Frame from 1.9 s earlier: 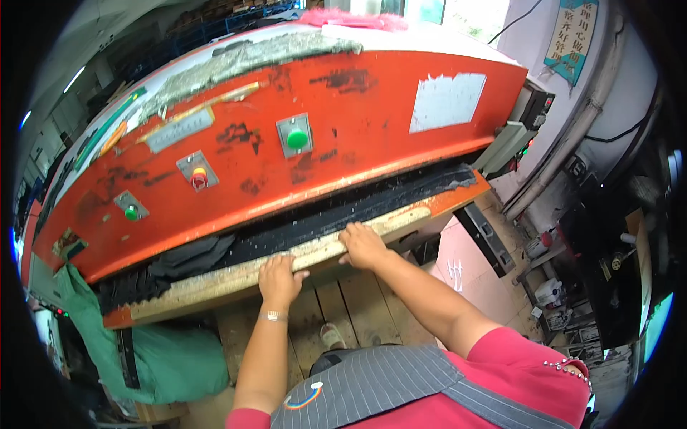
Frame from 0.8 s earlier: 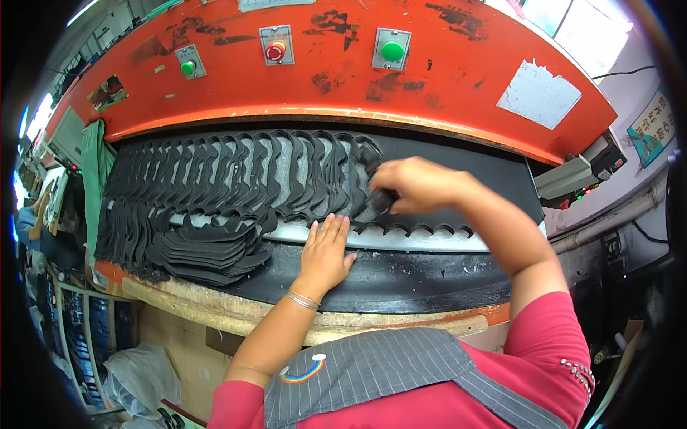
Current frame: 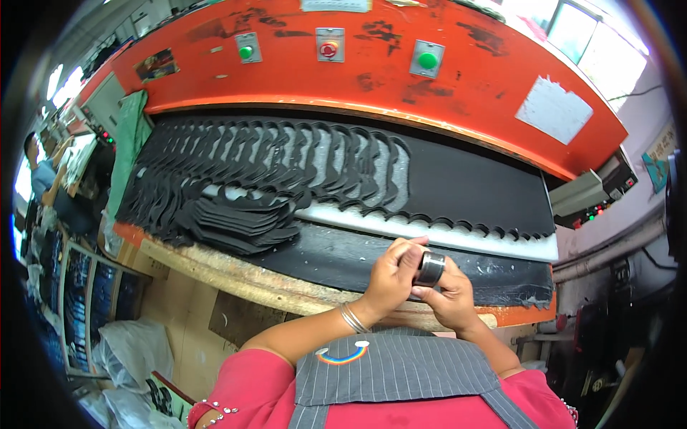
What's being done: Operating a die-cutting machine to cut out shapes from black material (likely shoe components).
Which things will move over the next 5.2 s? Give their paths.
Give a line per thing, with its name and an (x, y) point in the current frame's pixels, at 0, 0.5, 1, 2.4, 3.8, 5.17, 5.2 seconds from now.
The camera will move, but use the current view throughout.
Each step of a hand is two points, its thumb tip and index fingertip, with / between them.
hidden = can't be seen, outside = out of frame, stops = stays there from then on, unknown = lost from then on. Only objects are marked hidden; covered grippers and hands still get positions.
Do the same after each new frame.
curved steel cutting die: (429, 268) (433, 180) (419, 165) hidden (424, 164) (504, 243) (503, 244)
sliding press table with wooden handle: (327, 257) (327, 257) (327, 257) (327, 257) (372, 229) (363, 261) (363, 261)
stack of black cut pieces: (414, 267) (252, 214) (261, 212) stops
left hand: (421, 250)/(426, 248) (214, 185)/(201, 181) (402, 212)/(402, 195) (236, 52)/(238, 64) (405, 223)/(398, 212) (400, 206)/(418, 229) (390, 197)/(409, 221)
right hand: (412, 294)/(415, 279) (437, 215)/(439, 209) (416, 209)/(428, 166) (423, 78)/(433, 79) (429, 189)/(423, 180) (491, 270)/(490, 259) (501, 268)/(499, 257)

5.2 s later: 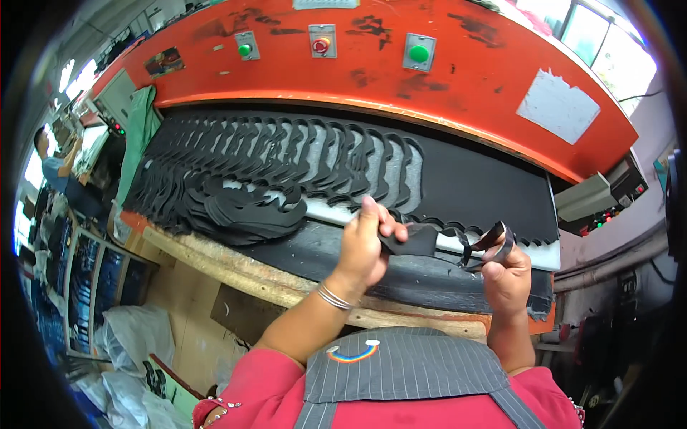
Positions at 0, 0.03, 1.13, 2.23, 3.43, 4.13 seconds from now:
curved steel cutting die: (488, 247) (487, 247) (432, 173) hidden (429, 158) (483, 208)
sliding press table with wooden handle: (322, 255) (322, 255) (322, 255) (322, 255) (365, 212) (383, 242)
stack of black cut pieces: (410, 239) (406, 238) (310, 182) stops
left hand: (366, 199)/(386, 225) (354, 188)/(375, 216) (404, 220)/(412, 202) (218, 52)/(220, 68) (380, 253)/(371, 253) (439, 245)/(435, 203)
right hand: (469, 276)/(469, 263) (479, 275)/(480, 262) (421, 225)/(433, 181) (402, 73)/(413, 72) (429, 235)/(424, 218) (490, 233)/(491, 192)

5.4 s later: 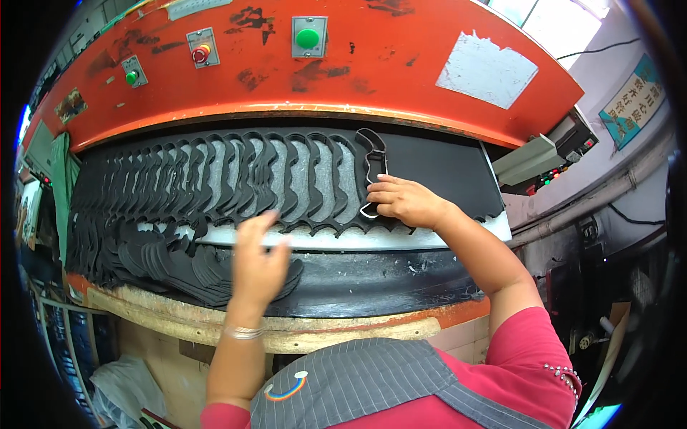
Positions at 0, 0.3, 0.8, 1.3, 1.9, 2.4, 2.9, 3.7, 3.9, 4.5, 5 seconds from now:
curved steel cutting die: (372, 169) (373, 173) (372, 174) hidden hidden hidden (367, 178) (435, 233) (437, 289) (439, 302) (525, 244)
sliding press table with wooden handle: (306, 279) (306, 279) (297, 257) (252, 221) (274, 216) (310, 230) (304, 287) stops
stack of black cut pieces: hidden hidden hidden hidden hidden hidden hidden (412, 229) (404, 302) (409, 294) (328, 282)
left hand: (284, 241)/(275, 216) (361, 235)/(355, 214) (359, 238)/(354, 210) (132, 122)/(103, 134) (267, 223)/(267, 215) (348, 266)/(338, 269) (367, 251)/(354, 220) (365, 228)/(363, 224) (392, 305)/(401, 298) (439, 318)/(436, 294) (257, 253)/(273, 249)
right hand: (389, 213)/(384, 212) (371, 233)/(377, 186) (369, 230)/(374, 184) (296, 129)/(317, 75) (342, 273)/(344, 243) (380, 287)/(385, 263) (374, 217)/(362, 211) (443, 263)/(451, 240) (453, 305)/(444, 288) (427, 344)/(423, 327) (539, 272)/(529, 244)

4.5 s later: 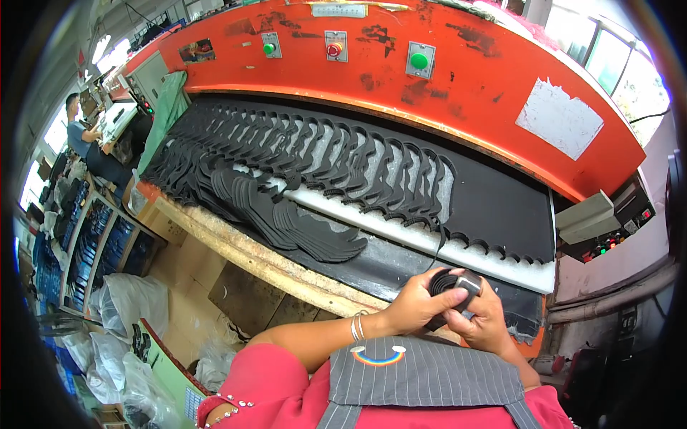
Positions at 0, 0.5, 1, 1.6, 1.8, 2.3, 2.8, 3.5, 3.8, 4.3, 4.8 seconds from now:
curved steel cutting die: (466, 290) (552, 264) (457, 185) (459, 194) (461, 196) hidden hidden (462, 162) (464, 182) (517, 198) (495, 265)
sliding press table with wooden handle: (338, 255) (338, 255) (338, 255) (338, 255) (374, 249) (360, 156) (373, 165) (399, 193) (388, 229) (384, 252) (384, 252)
layered black sheet with cutouts: (349, 161) (349, 161) (349, 161) (349, 161) (373, 167) (393, 160) stops
stack of black cut pieces: (442, 287) (379, 256) (328, 242) stops
stack of black cut pieces: hidden hidden hidden hidden hidden hidden hidden hidden hidden (496, 208) (471, 270)
left hand: (461, 292)/(466, 278) (337, 199)/(349, 203) (436, 224)/(434, 206) (437, 234)/(440, 214) (438, 234)/(440, 212) (263, 81)/(235, 74) (297, 135)/(297, 133) (406, 235)/(390, 233) (443, 239)/(438, 223) (476, 248)/(468, 208) (489, 254)/(495, 259)
right hand: (443, 316)/(446, 298) (556, 279)/(554, 255) (468, 223)/(463, 218) (448, 237)/(464, 200) (449, 235)/(464, 195) (414, 110)/(437, 86) (387, 208)/(397, 198) (429, 267)/(433, 248) (463, 204)/(459, 197) (520, 224)/(527, 183) (472, 299)/(479, 279)

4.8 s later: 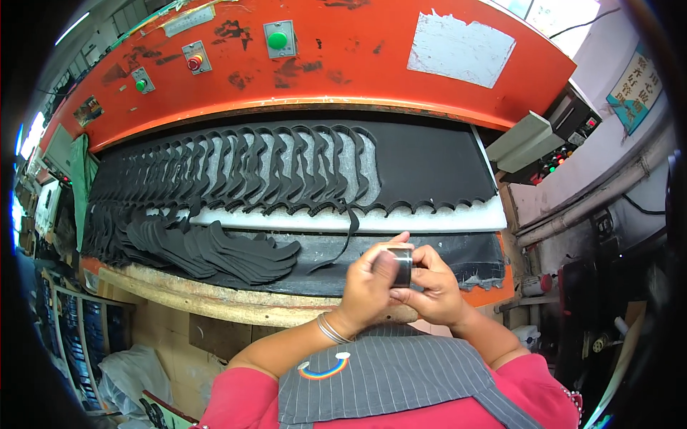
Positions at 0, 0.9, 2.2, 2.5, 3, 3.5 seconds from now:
curved steel cutting die: (399, 266) (420, 223) (393, 165) (396, 169) (390, 167) hidden
stack of black cut pieces: (386, 265) (321, 252) (271, 234) stops
left hand: (391, 253)/(408, 249) (262, 228)/(275, 245) (383, 213)/(379, 203) (384, 217)/(382, 206) (291, 162)/(278, 144) (113, 131)/(97, 127)
right hand: (392, 300)/(393, 278) (424, 254)/(423, 243) (396, 221)/(401, 178) (399, 225)/(402, 182) (392, 194)/(411, 145) (246, 75)/(263, 66)

